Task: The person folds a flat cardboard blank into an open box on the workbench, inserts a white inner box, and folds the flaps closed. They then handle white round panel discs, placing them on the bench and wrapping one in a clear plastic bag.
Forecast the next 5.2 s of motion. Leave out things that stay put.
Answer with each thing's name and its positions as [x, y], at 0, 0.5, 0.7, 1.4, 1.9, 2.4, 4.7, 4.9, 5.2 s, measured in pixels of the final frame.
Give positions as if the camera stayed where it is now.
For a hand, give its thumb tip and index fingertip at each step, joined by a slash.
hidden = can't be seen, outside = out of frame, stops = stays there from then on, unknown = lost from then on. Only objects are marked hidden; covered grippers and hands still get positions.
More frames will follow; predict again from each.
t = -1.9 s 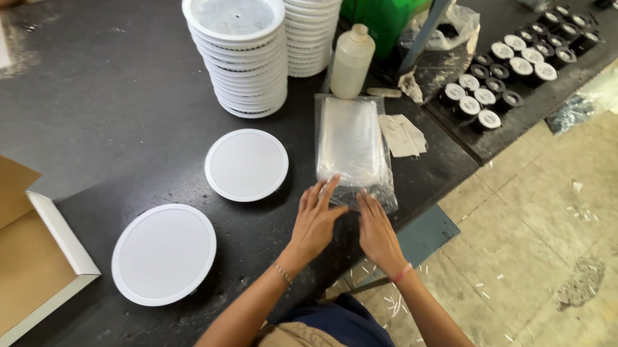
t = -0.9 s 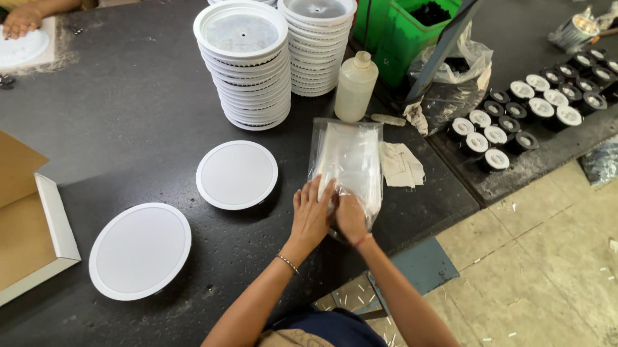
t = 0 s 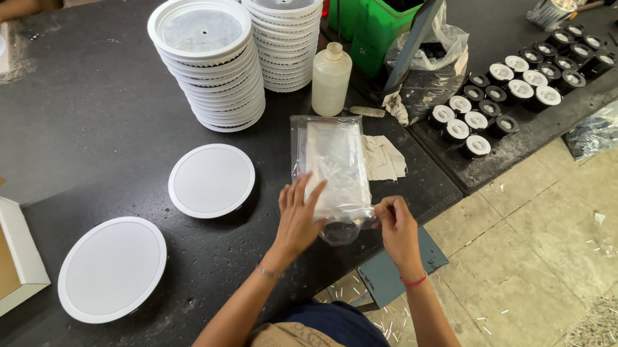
clear plastic bag: hidden hidden hidden [327, 247] [268, 254] [273, 234] [118, 335] [124, 322] outside
clear plastic bag: [348, 202] [348, 205] [351, 210] [469, 271] [468, 222] [370, 204] [292, 191] stops
left hand: [323, 219]/[323, 187] [326, 210]/[326, 207] [321, 223]/[323, 220] [314, 241]/[315, 237] [245, 243]/[250, 239] [272, 233]/[268, 215] unknown
right hand: [377, 206]/[378, 210] [377, 203]/[374, 209] [391, 198]/[387, 203] [593, 213]/[569, 208] [521, 205]/[511, 207] [350, 175]/[351, 173] [145, 295]/[148, 289] [130, 294]/[139, 291] [161, 266]/[160, 269]

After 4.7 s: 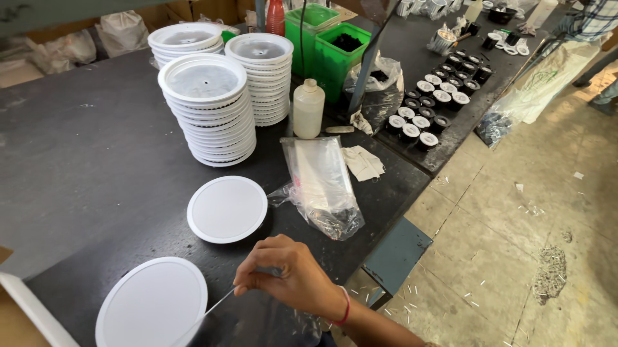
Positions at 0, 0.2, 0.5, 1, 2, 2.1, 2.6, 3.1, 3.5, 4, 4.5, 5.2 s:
white round panel disc with ribbed back: [152, 307] [152, 307] [152, 307] [152, 307] [152, 307] [152, 307] [150, 294] [257, 217] [315, 250] [321, 267] [281, 288] [247, 312]
clear plastic bag: [227, 326] [202, 339] outside outside outside outside outside outside [204, 307] [225, 302] [217, 335] [209, 343]
right hand: [239, 289]/[241, 281] [217, 299]/[223, 295] [225, 279]/[222, 284] [201, 269]/[214, 286] [132, 307]/[100, 313] [157, 307]/[140, 298] [167, 329]/[147, 314] [265, 172]/[262, 175] [320, 199]/[310, 204] [325, 216]/[316, 222] [308, 250]/[297, 254] [276, 273]/[269, 275]

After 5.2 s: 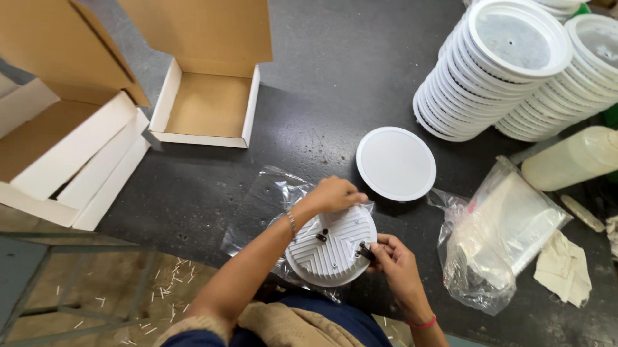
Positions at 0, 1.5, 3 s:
white round panel disc with ribbed back: [330, 241] [305, 188] [301, 249]
clear plastic bag: [295, 227] [304, 204] [305, 240]
left hand: [363, 201]/[355, 199] [259, 247]/[256, 225] [293, 209]/[299, 197]
right hand: [374, 245]/[367, 239] [336, 210]/[333, 201] [334, 215]/[321, 212]

